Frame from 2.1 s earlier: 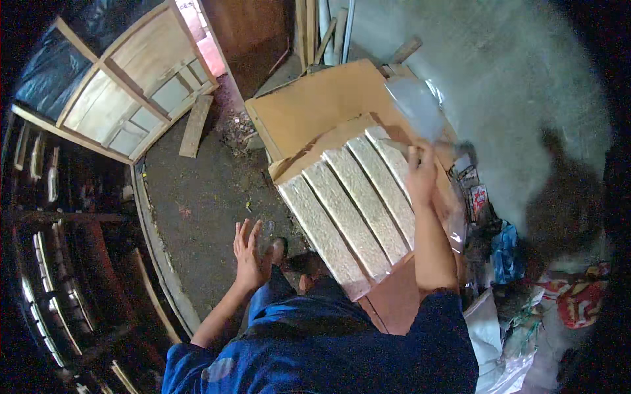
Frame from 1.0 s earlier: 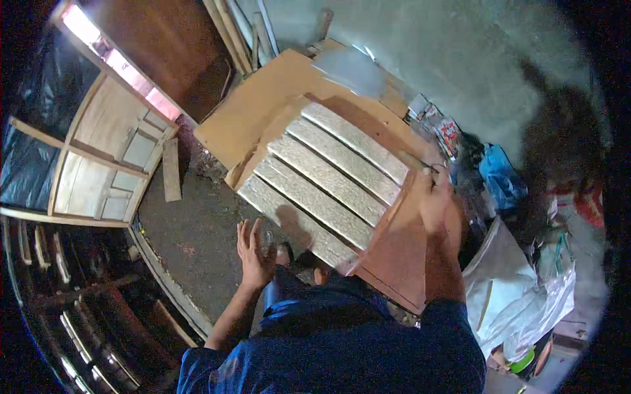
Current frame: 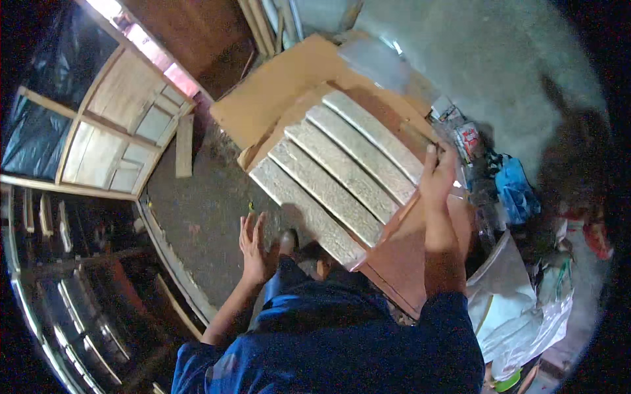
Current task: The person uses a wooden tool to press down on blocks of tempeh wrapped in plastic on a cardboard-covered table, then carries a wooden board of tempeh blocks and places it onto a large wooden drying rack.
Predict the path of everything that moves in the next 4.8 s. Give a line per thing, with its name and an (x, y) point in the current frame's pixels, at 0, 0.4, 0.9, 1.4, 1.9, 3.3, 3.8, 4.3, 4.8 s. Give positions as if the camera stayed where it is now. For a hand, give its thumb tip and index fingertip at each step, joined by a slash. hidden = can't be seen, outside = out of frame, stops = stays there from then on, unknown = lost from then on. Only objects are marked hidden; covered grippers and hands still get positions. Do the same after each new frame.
flat wooden knife-like tool: (419, 138) (424, 171) (405, 191) (401, 195) (379, 171) (363, 153) (444, 197) (433, 201) (427, 202)
left hand: (276, 239)/(262, 215) (271, 247)/(257, 223) (292, 155)/(280, 131) (294, 147)/(287, 128) (270, 196)/(265, 166) (267, 221)/(260, 191) (265, 234)/(255, 209) (277, 241)/(270, 228) (300, 244)/(303, 231)
right hand: (427, 147)/(435, 142) (443, 187)/(439, 183) (408, 216)/(409, 209) (408, 215)/(409, 211) (397, 189)/(399, 180) (389, 171)/(394, 160) (448, 213)/(446, 210) (426, 218)/(435, 215) (394, 220)/(404, 209)

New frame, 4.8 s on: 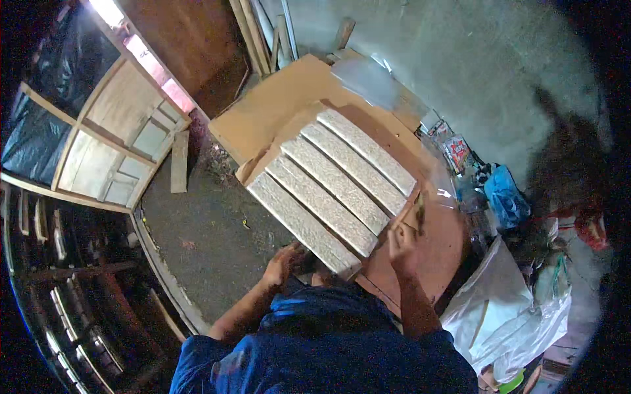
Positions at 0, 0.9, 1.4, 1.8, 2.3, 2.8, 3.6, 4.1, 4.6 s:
wide board with five tempeh blocks: (331, 187) (331, 187) (331, 187) (331, 187) (335, 188) (345, 182) (326, 176) (322, 187) (320, 186)
left hand: (298, 257)/(300, 245) (286, 257)/(291, 248) (284, 262)/(286, 251) (279, 251)/(291, 248) (295, 236)/(326, 243) (309, 231)/(341, 232) (273, 231)/(299, 224) (263, 240)/(288, 232) (265, 244)/(285, 235)
right hand: (390, 233)/(399, 222) (367, 217)/(375, 203) (365, 229)/(370, 216) (388, 232)/(397, 221) (419, 166)/(424, 165) (412, 156)/(409, 159) (417, 164)/(404, 173) (412, 181)/(400, 189) (409, 194)/(396, 196)

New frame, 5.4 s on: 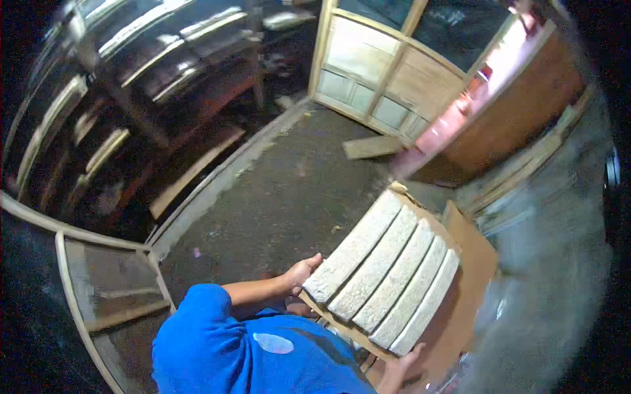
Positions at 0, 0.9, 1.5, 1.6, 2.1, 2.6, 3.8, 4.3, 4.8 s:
wide board with five tempeh blocks: (386, 273) (299, 228) (233, 239) (225, 239) (166, 236) (160, 221) (154, 214) (137, 195) (135, 195)
left hand: (319, 254)/(335, 267) (243, 307)/(264, 290) (220, 333)/(231, 310) (210, 333)/(221, 312) (156, 312)/(166, 296) (135, 280)/(150, 268) (146, 282)/(144, 271) (119, 256)/(117, 245) (120, 239)/(120, 243)
right hand: (426, 343)/(410, 331) (408, 207)/(387, 225) (333, 172)/(321, 198) (325, 175)/(314, 201) (231, 181)/(226, 204) (208, 168)/(207, 186) (206, 185)/(204, 187) (182, 165)/(177, 170) (173, 177)/(172, 175)

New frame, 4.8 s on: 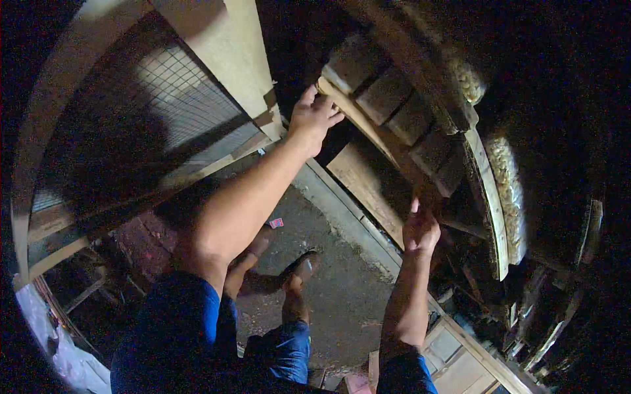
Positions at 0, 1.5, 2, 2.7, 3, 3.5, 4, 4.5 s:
wide board with five tempeh blocks: (406, 113) (383, 118) (383, 118) hidden hidden hidden hidden hidden
left hand: (335, 96)/(325, 84) (192, 270)/(197, 263) (207, 264)/(206, 247) (290, 296)/(285, 295) (325, 305)/(317, 306) (361, 273)/(354, 265) (367, 261)/(359, 253) (359, 276)/(351, 267)
right hand: (426, 204)/(428, 192) (338, 322)/(343, 321) (352, 326)/(366, 318) (380, 384)/(376, 384) outside unknown

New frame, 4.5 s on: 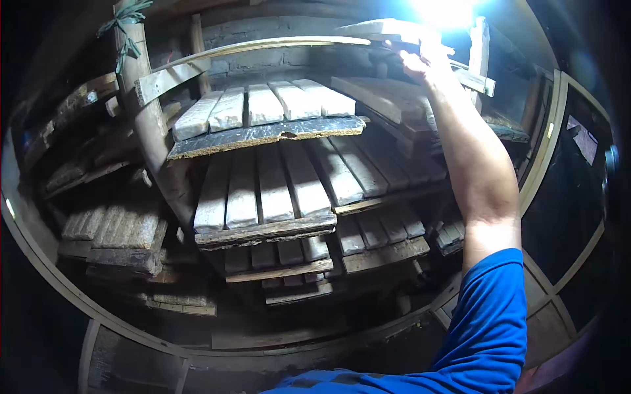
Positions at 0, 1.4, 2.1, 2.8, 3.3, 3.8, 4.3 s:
narrow board with two tempeh blocks: (389, 35) (544, 276) outside outside outside outside outside
left hand: (240, 376)/(240, 377) (297, 351)/(298, 351) (452, 381)/(461, 389) (456, 383)/outside (462, 387)/outside (458, 383)/outside (447, 393)/outside

